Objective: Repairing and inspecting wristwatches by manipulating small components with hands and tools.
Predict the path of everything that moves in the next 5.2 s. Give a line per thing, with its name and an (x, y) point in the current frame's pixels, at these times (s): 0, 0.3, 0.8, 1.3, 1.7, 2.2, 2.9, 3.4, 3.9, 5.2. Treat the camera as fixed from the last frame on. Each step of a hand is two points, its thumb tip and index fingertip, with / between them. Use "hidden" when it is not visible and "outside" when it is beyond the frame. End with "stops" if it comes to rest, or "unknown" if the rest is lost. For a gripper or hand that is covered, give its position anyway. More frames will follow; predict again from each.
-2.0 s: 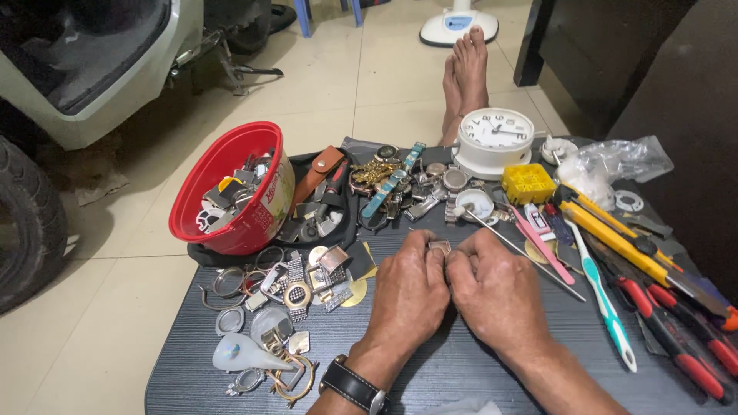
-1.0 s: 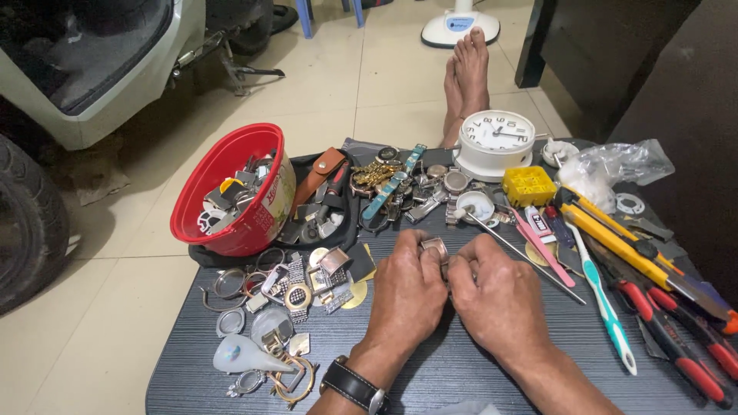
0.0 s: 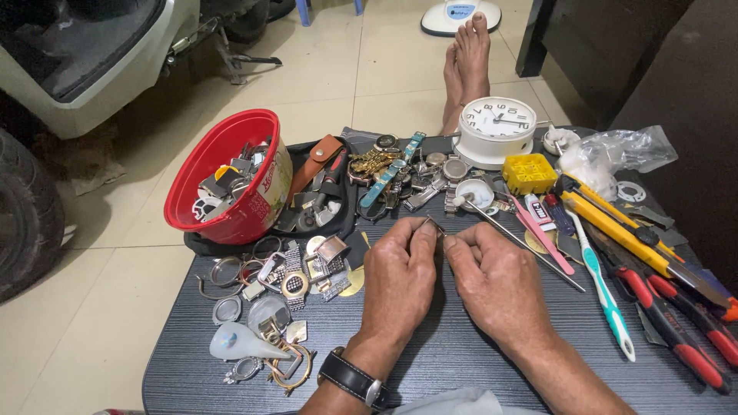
left hand: (427, 231)/(437, 235) (432, 235)/(441, 239) (429, 237)/(435, 241) (432, 234)/(435, 241) (428, 237)/(436, 240) (429, 236)/(436, 241) (428, 235)/(433, 242) (427, 231)/(432, 233) (437, 243)/(436, 239) (430, 241)/(436, 233)

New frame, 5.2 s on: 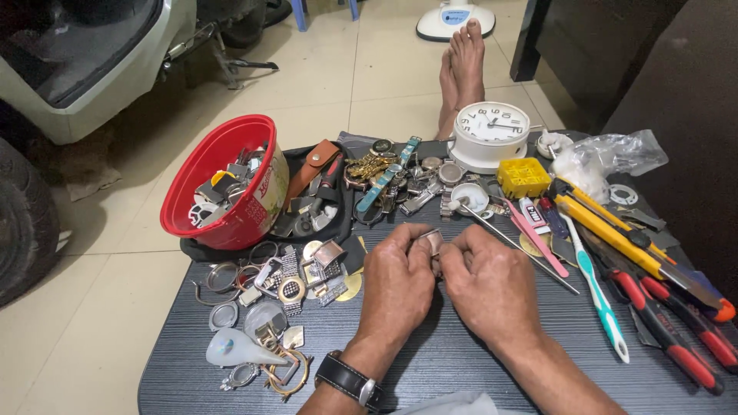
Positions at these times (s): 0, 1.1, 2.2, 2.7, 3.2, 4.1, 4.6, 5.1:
right hand: (447, 250)/(451, 270) (450, 254)/(455, 269) (451, 258)/(458, 273) (454, 259)/(459, 271) (451, 267)/(456, 278) (455, 259)/(454, 272) (452, 259)/(455, 272) (447, 260)/(455, 276)

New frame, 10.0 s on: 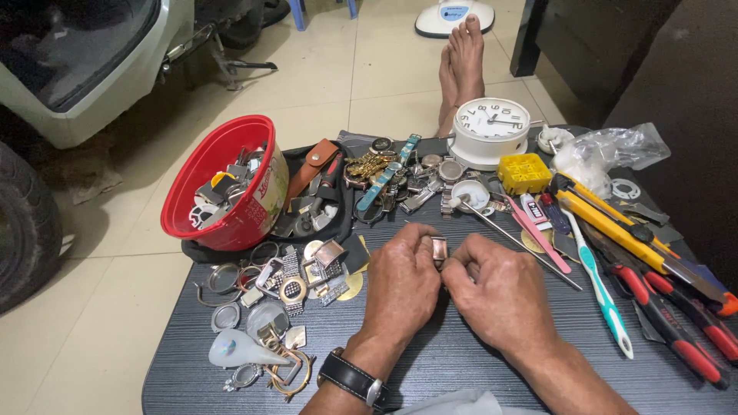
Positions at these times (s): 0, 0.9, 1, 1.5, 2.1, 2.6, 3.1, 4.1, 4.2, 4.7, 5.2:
small rectangular metal watch case: (439, 248) (439, 248) (439, 249) (440, 248) (438, 247) (440, 227) (434, 237) stops
left hand: (427, 244)/(437, 239) (428, 244)/(436, 238) (428, 245)/(438, 241) (428, 247)/(438, 243) (426, 244)/(434, 240) (433, 237)/(438, 238) (434, 244)/(436, 219) (429, 247)/(429, 232) stops
right hand: (455, 268)/(457, 279) (452, 262)/(457, 276) (452, 259)/(455, 274) (452, 260)/(457, 272) (451, 258)/(456, 271) (449, 240)/(453, 251) (448, 246)/(446, 246) (450, 252)/(449, 259) (449, 255)/(448, 262) (452, 248)/(457, 264) (454, 246)/(461, 261)

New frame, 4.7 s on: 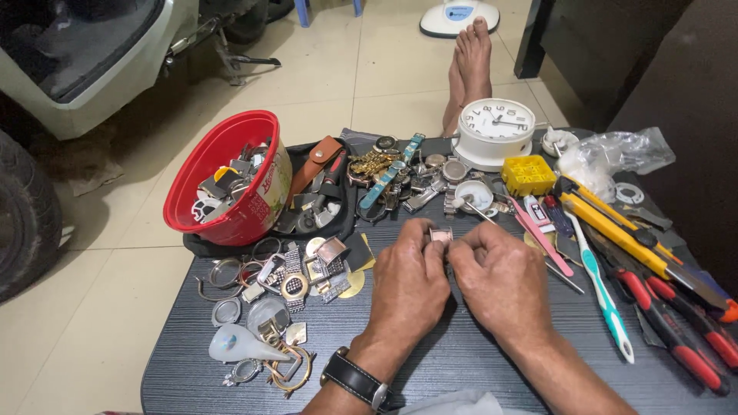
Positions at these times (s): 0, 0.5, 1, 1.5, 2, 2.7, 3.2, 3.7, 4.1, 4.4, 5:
left hand: (436, 247)/(431, 231) (435, 246)/(432, 228) (442, 241)/(435, 211) (438, 242)/(433, 225) (433, 242)/(428, 226) (434, 244)/(437, 225) stops
right hand: (458, 248)/(462, 264) (460, 246)/(466, 261) (465, 246)/(466, 258) (464, 248)/(466, 262) (458, 250)/(461, 263) (455, 255)/(457, 264) (456, 252)/(456, 259) (458, 249)/(458, 258) (454, 252)/(454, 260) (455, 252)/(454, 259) (459, 248)/(455, 249)

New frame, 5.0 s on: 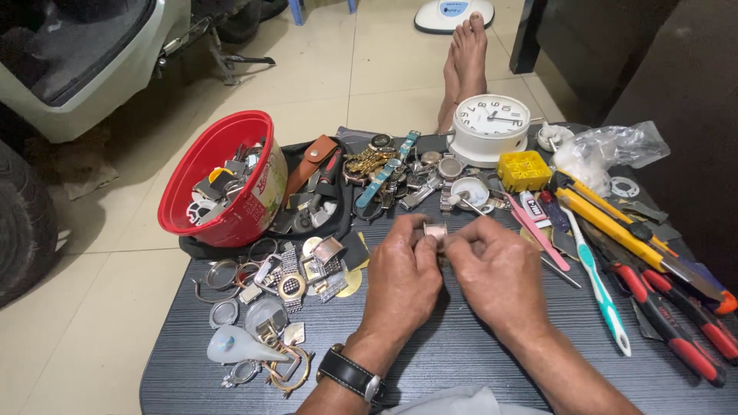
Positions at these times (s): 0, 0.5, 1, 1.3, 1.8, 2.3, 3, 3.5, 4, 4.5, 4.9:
left hand: (429, 242)/(433, 222) (412, 234)/(411, 222) (421, 237)/(421, 225) (423, 238)/(424, 229) (428, 239)/(427, 231) (426, 241)/(428, 223) (428, 242)/(433, 224) (427, 243)/(435, 227) stops
right hand: (454, 247)/(450, 248) (448, 255)/(447, 260) (447, 253)/(446, 260) (446, 254)/(448, 264) (447, 248)/(449, 256) (453, 250)/(452, 259) (450, 254)/(450, 264) (451, 252)/(450, 260) (457, 243)/(454, 251) stops

